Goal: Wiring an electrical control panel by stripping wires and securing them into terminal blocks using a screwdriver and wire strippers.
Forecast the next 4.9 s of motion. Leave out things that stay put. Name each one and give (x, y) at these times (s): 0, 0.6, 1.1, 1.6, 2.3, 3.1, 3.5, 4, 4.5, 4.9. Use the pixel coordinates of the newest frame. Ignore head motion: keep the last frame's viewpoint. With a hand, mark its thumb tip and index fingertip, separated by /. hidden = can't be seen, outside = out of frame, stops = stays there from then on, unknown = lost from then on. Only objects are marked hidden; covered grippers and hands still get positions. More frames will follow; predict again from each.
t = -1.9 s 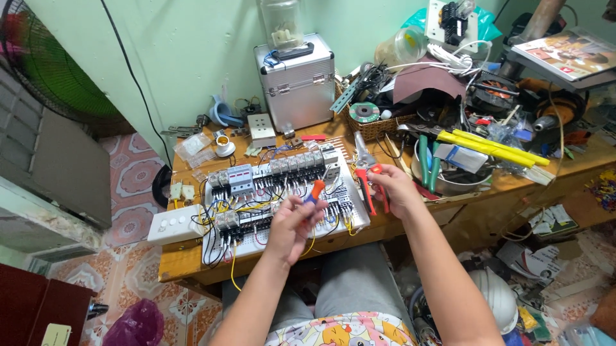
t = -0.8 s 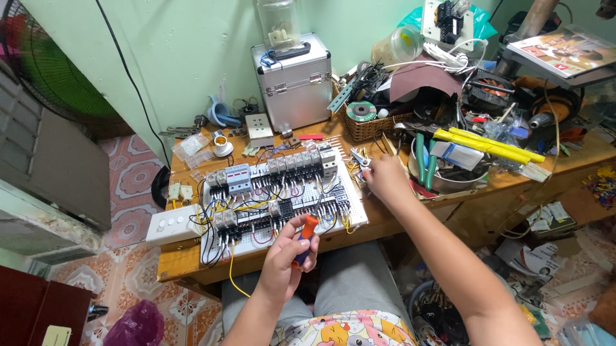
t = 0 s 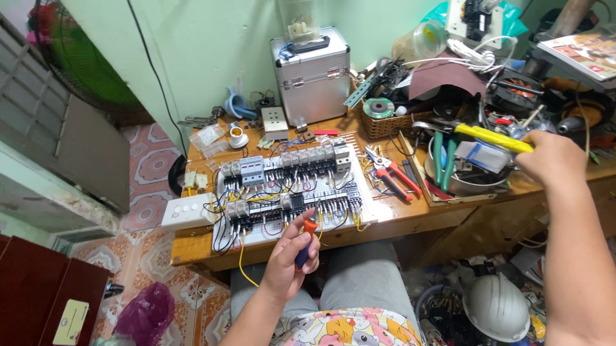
orange and blue screwdriver handle: (305, 242) (327, 241) (316, 223) (325, 224) (290, 203) (282, 206) (282, 208) (288, 215) stops
yellow-handled crimping tool: (478, 135) (448, 136) (332, 200) (348, 205) (344, 240) (351, 240) (354, 237) (356, 244) (357, 249) (353, 250)
left hand: (308, 236)/(314, 212) (338, 231)/(332, 216) (337, 217)/(334, 209) (343, 218)/(343, 208) (292, 202)/(301, 203) (290, 206)/(291, 201) (290, 208)/(290, 203) (297, 216)/(297, 211) stops
right hand: (526, 159)/(521, 146) (452, 206)/(452, 177) (366, 237)/(374, 227) (348, 249)/(348, 238) (360, 280)/(359, 270) (367, 280)/(367, 270) (371, 274)/(375, 262) (360, 282)/(367, 274) (359, 288)/(370, 280) (358, 289)/(369, 282)

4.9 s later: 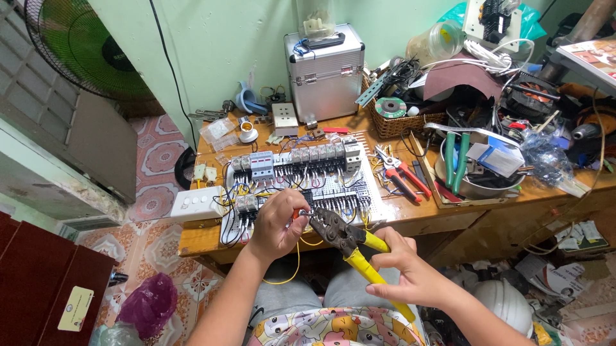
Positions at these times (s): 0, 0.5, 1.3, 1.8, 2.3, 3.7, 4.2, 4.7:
orange and blue screwdriver handle: (295, 215) (293, 218) hidden hidden hidden hidden (300, 241) (306, 232)
yellow-handled crimping tool: (362, 250) (359, 250) (360, 258) (357, 269) (364, 267) (367, 265) stops
left hand: (304, 217)/(306, 211) (300, 217)/(304, 214) (305, 228)/(310, 226) (310, 233)/(316, 251) (314, 232)/(314, 239) (307, 235)/(312, 232) (311, 238)/(313, 239) (321, 239)/(311, 225)
right hand: (365, 289)/(376, 283) (364, 288)/(375, 283) (365, 292)/(376, 282) (373, 297)/(372, 292) (361, 298)/(367, 301) (374, 299)/(380, 280) (377, 288)/(357, 241) (372, 286)/(362, 237)

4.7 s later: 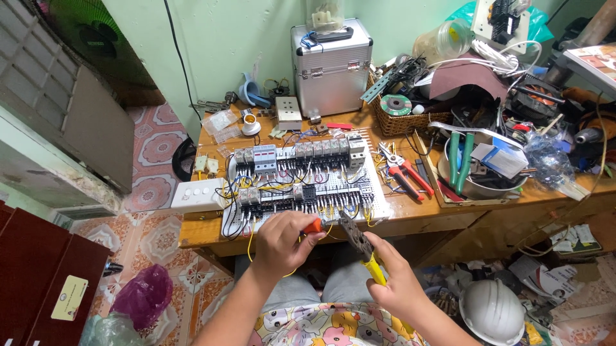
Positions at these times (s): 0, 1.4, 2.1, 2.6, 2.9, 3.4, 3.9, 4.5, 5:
orange and blue screwdriver handle: (310, 228) (304, 235) (303, 240) (309, 242) (312, 246) (309, 249) (273, 234) (322, 235) (299, 247)
metal screwdriver shaft: hidden hidden (335, 228) (334, 234) (333, 238) (332, 242) (406, 191) (359, 218) (338, 236)
yellow-handled crimping tool: (372, 263) (376, 269) (382, 269) (378, 274) (380, 275) (377, 278) (438, 254) (403, 270) (393, 292)
left hand: (324, 235)/(315, 221) (301, 217)/(314, 219) (303, 220)/(310, 236) (327, 241)/(328, 236) (325, 245)/(327, 242) (323, 253)/(322, 243) (285, 234)/(288, 229) (334, 229)/(338, 224) (315, 244)/(316, 240)
right hand: (373, 283)/(364, 234) (375, 287)/(359, 240) (383, 290)/(363, 241) (380, 293)/(364, 243) (383, 296)/(365, 246) (377, 301)/(363, 251) (425, 280)/(417, 234) (399, 293)/(379, 244) (407, 314)/(374, 267)

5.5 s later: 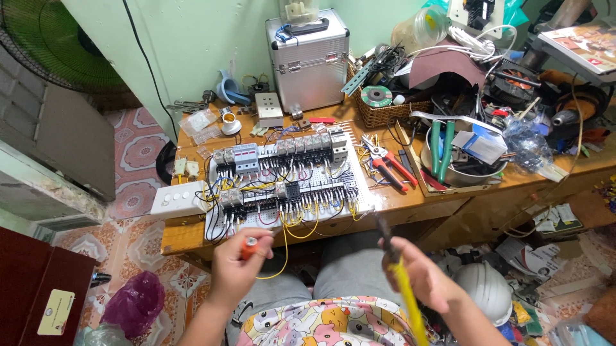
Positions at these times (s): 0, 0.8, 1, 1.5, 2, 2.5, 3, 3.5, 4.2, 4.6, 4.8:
orange and blue screwdriver handle: (248, 249) (275, 264) (281, 262) (286, 264) (303, 268) (288, 280) (296, 281) (306, 292) (300, 278) (300, 275) (302, 272)
metal screwdriver shaft: (320, 236) (315, 239) (320, 239) (326, 243) (342, 251) (354, 266) (331, 255) (335, 246) (322, 258) (321, 255) (323, 250)
yellow-handled crimping tool: (400, 274) (375, 143) (373, 147) (386, 155) stops
left hand: (269, 243)/(274, 240) (297, 258)/(300, 257) (302, 257)/(304, 256) (306, 260)/(309, 259) (323, 274)/(311, 246) (291, 280)/(304, 271) (302, 278)/(314, 269) (308, 270)/(316, 270) (317, 285)/(311, 268) (317, 280)/(309, 269) (318, 271)/(311, 262)
right hand: (442, 304)/(380, 246) (369, 153)/(386, 141) (366, 155)/(385, 142) (362, 153)/(386, 142) (346, 257)/(335, 256) (361, 268)/(343, 253) (335, 259)/(322, 249) (333, 249)/(328, 255) (316, 265)/(310, 262) (314, 262)/(310, 262) (317, 258)/(312, 258)

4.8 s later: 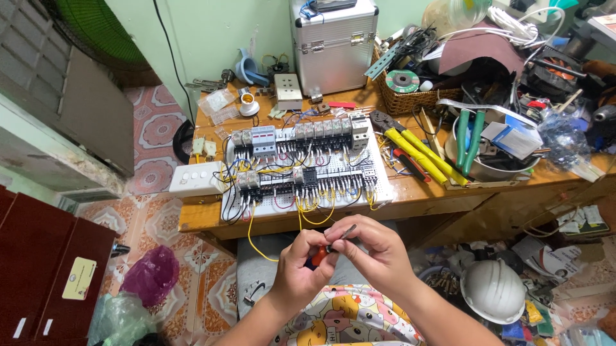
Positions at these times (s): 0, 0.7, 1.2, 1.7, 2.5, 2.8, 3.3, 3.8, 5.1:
orange and blue screwdriver handle: (319, 257) (328, 233) (329, 244) (328, 250) (321, 260) (321, 261) (322, 257) (325, 232) (366, 155)
metal screwdriver shaft: (343, 236) (376, 213) (362, 223) (350, 235) (358, 241) (352, 244) (357, 237) (361, 230) (373, 182)
left hand: (336, 257)/(328, 248) (341, 242)/(342, 223) (341, 249)/(342, 226) (343, 254)/(345, 231) (338, 260)/(340, 255) (336, 260)/(335, 258) (339, 256)/(338, 251) (323, 242)/(318, 225) (374, 160)/(375, 140)
right hand: (336, 243)/(331, 243) (370, 215)/(363, 214) (374, 217)/(365, 218) (355, 233)/(350, 232) (377, 231)/(369, 231) (366, 237)/(359, 235) (343, 248)/(336, 243) (369, 232)/(363, 232) (371, 194)/(373, 195)

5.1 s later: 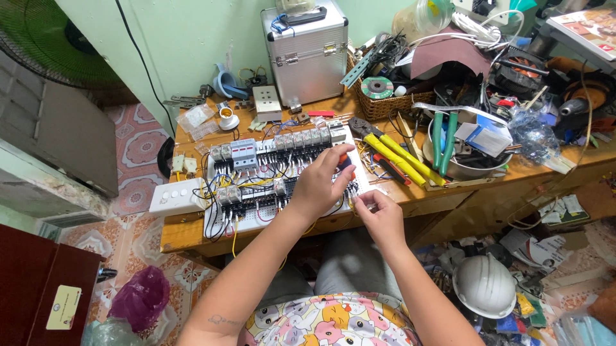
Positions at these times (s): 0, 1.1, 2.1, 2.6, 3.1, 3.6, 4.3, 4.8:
orange and blue screwdriver handle: (344, 163) hidden (371, 150) (317, 172) (335, 160) (344, 158) (359, 152) hidden
metal screwdriver shaft: (352, 189) hidden hidden (350, 176) (345, 184) (348, 186) hidden hidden
left hand: (352, 167)/(351, 148) (376, 157)/(376, 148) (379, 157)/(370, 146) (325, 172)/(311, 155) (345, 159)/(336, 139) (355, 162)/(353, 137) (363, 153)/(364, 136) (364, 153)/(372, 136)

